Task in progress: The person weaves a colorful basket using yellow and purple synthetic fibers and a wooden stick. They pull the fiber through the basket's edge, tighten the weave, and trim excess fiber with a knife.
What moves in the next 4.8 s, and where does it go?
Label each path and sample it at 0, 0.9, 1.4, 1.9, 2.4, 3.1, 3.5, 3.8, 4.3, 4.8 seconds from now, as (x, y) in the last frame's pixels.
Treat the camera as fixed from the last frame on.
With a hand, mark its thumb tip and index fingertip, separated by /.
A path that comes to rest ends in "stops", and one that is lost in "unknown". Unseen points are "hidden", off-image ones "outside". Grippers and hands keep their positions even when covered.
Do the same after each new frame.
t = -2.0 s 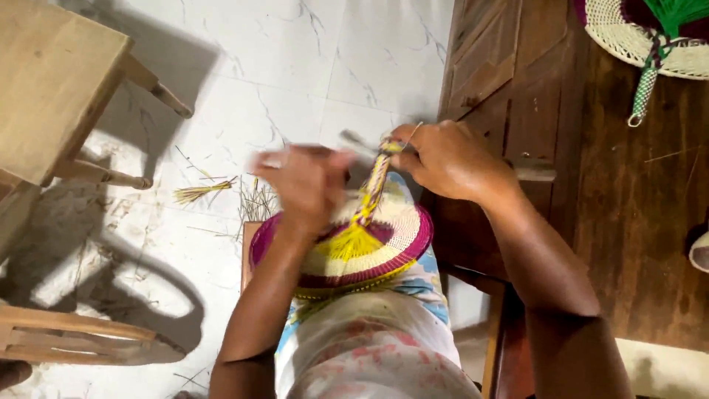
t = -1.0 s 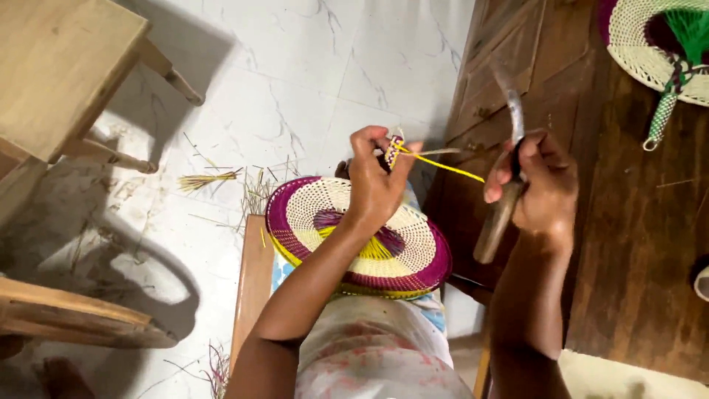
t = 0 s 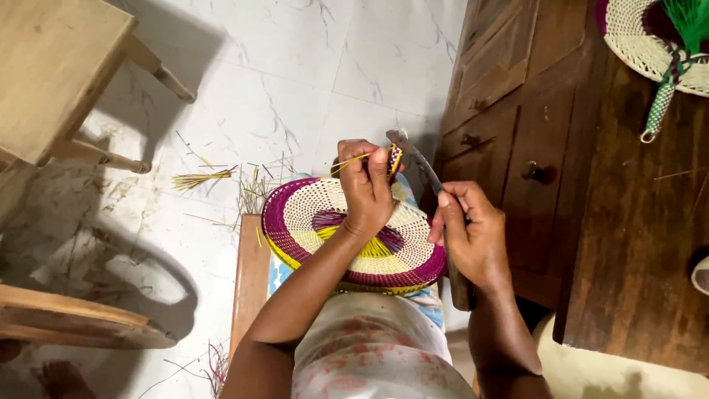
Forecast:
purple, cream and yellow woven fan: (354, 233) (356, 235) (356, 234) (354, 231) (325, 224) (358, 270) (369, 280) (372, 282) (376, 277) (383, 278)
curved knife with wooden handle: (445, 205) (434, 197) (418, 169) (456, 180) (499, 193) (426, 179) (452, 188) (460, 195) (468, 202) (480, 211)
yellow fiber strand: (352, 160) (358, 166) (368, 172) (327, 127) hidden hidden hidden hidden hidden hidden
left hand: (372, 151)/(374, 154) (388, 158)/(390, 164) (395, 162)/(395, 166) (361, 123)/(366, 129) (331, 103)/(340, 115) (406, 169)/(394, 167) (420, 174)/(414, 173) (437, 183)/(427, 179) (424, 188)/(430, 181) (444, 191)/(441, 191)
right hand: (444, 198)/(437, 191) (435, 192)/(425, 189) (424, 179)/(419, 179) (471, 177)/(464, 168) (525, 172)/(504, 162) (425, 153)/(409, 144) (450, 152)/(436, 163) (458, 159)/(446, 170) (466, 167)/(447, 167) (479, 176)/(465, 185)

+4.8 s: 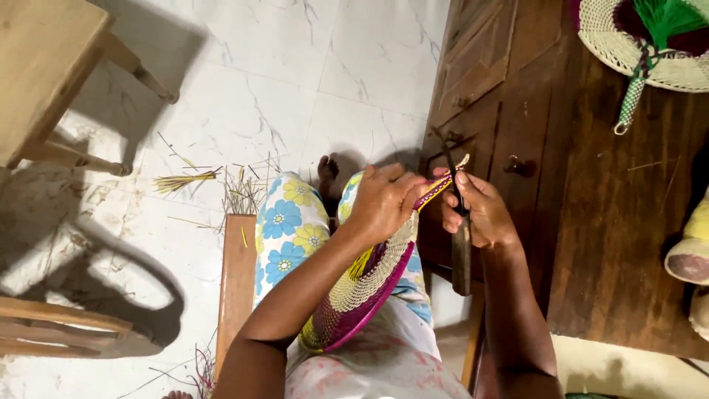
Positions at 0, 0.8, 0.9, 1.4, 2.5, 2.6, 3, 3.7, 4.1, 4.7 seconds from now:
purple, cream and yellow woven fan: (366, 275) (356, 267) (353, 271) (355, 281) (318, 236) stops
curved knife with wooden handle: (460, 206) (456, 209) (452, 205) (450, 207) (400, 185) (400, 185) (409, 190) (408, 191) (403, 185) (398, 184)
left hand: (424, 187)/(421, 187) (355, 130)/(332, 94) (412, 192)/(392, 177) (419, 208)/(406, 207) (309, 221)/(313, 211) (336, 206)/(334, 190) (370, 193)/(365, 192) (371, 187)/(366, 189) (374, 186)/(369, 185) (376, 180)/(364, 172)
right hand: (457, 172)/(445, 181) (455, 182)/(433, 178) (452, 178)/(430, 173) (449, 178)/(434, 182) (391, 153)/(387, 170) (390, 155)/(384, 169) (403, 162)/(392, 169) (400, 162)/(391, 166) (394, 157)/(388, 163) (386, 150)/(386, 160)

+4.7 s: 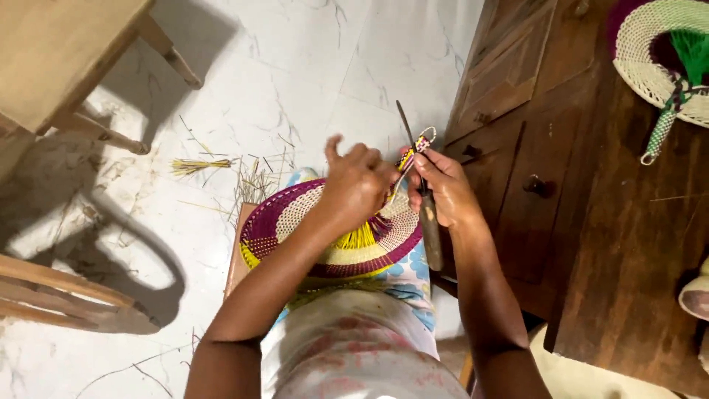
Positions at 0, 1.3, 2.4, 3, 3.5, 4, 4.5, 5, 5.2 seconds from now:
curved knife with wooden handle: (423, 188) (424, 185) (416, 188) (410, 180) (406, 180) (404, 183) (405, 179) stops
left hand: (404, 182)/(391, 173) (390, 182)/(391, 160) (349, 120)/(340, 131) (371, 174)/(370, 171) (369, 176)/(364, 178) (352, 162)/(348, 163) (375, 181)/(356, 162) (364, 177)/(359, 181) (365, 178)/(359, 181)
right hand: (416, 154)/(414, 164) (414, 155)/(409, 163) (406, 158)/(403, 165) (398, 150)/(392, 157) (394, 152)/(389, 157) (390, 154)/(387, 158) (389, 155)/(381, 153) stops

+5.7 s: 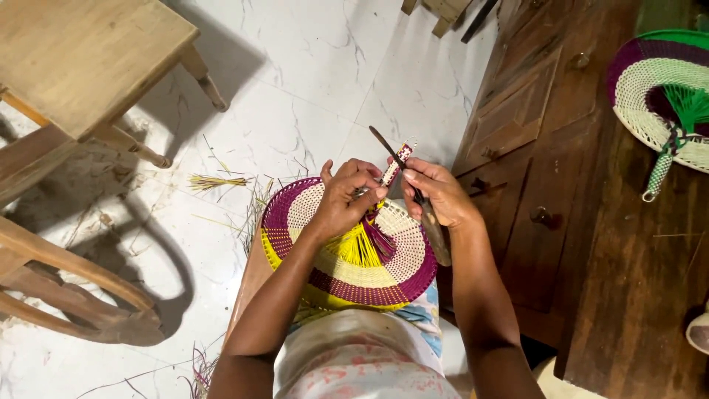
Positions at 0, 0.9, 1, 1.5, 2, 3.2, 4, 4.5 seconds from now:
curved knife with wooden handle: (420, 194) (418, 187) (417, 186) (409, 186) (405, 186) (406, 213) (401, 225) (398, 225)
left hand: (387, 192)/(380, 196) (383, 181)/(372, 180) (380, 181)/(371, 179) (374, 185)/(367, 189) (376, 188)/(368, 191) (369, 192)/(364, 184) (372, 189)/(370, 189) (374, 190)/(369, 187)
right hand: (406, 174)/(400, 175) (404, 162)/(393, 166) (402, 162)/(393, 167) (400, 168)/(393, 170) (395, 170)/(390, 168) (402, 190)/(388, 176) (393, 199)/(387, 186) (393, 201)/(387, 185)

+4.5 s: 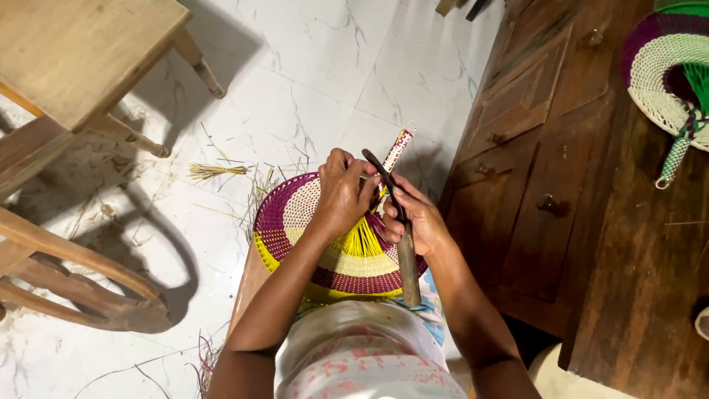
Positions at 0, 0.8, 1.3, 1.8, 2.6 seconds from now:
left hand: (376, 180)/(370, 177) (379, 178)/(374, 180) (369, 178)/(366, 180) (371, 181)/(372, 180) (364, 182)/(341, 182)
right hand: (395, 191)/(389, 175) (389, 186)/(386, 174) (393, 190)/(389, 179) (395, 193)/(389, 179) (643, 288)/(652, 295)

